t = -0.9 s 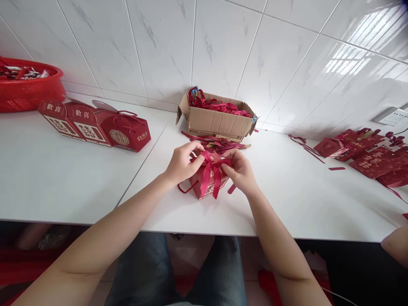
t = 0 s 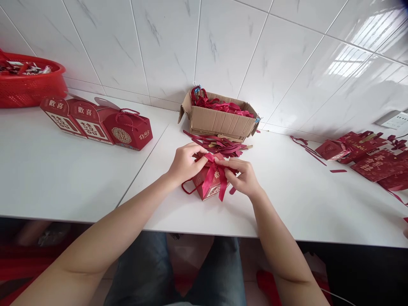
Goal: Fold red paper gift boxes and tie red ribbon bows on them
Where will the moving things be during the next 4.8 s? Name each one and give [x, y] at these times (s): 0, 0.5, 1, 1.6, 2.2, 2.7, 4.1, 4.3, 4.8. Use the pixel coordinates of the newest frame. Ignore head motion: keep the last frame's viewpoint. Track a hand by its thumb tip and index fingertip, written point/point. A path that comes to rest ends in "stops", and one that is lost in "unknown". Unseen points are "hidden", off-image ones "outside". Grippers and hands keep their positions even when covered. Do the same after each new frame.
left hand: [206, 156]/[207, 157] [203, 156]/[206, 160] [202, 155]/[204, 161] [209, 159]/[210, 160] [204, 156]/[207, 155] [201, 158]/[195, 163] [203, 157]/[209, 158] [203, 157]/[209, 159] [203, 157]/[206, 161]
right hand: [228, 170]/[214, 164] [230, 170]/[214, 168] [229, 170]/[214, 169] [229, 168]/[224, 152] [233, 165]/[215, 163] [231, 166]/[212, 166] stops

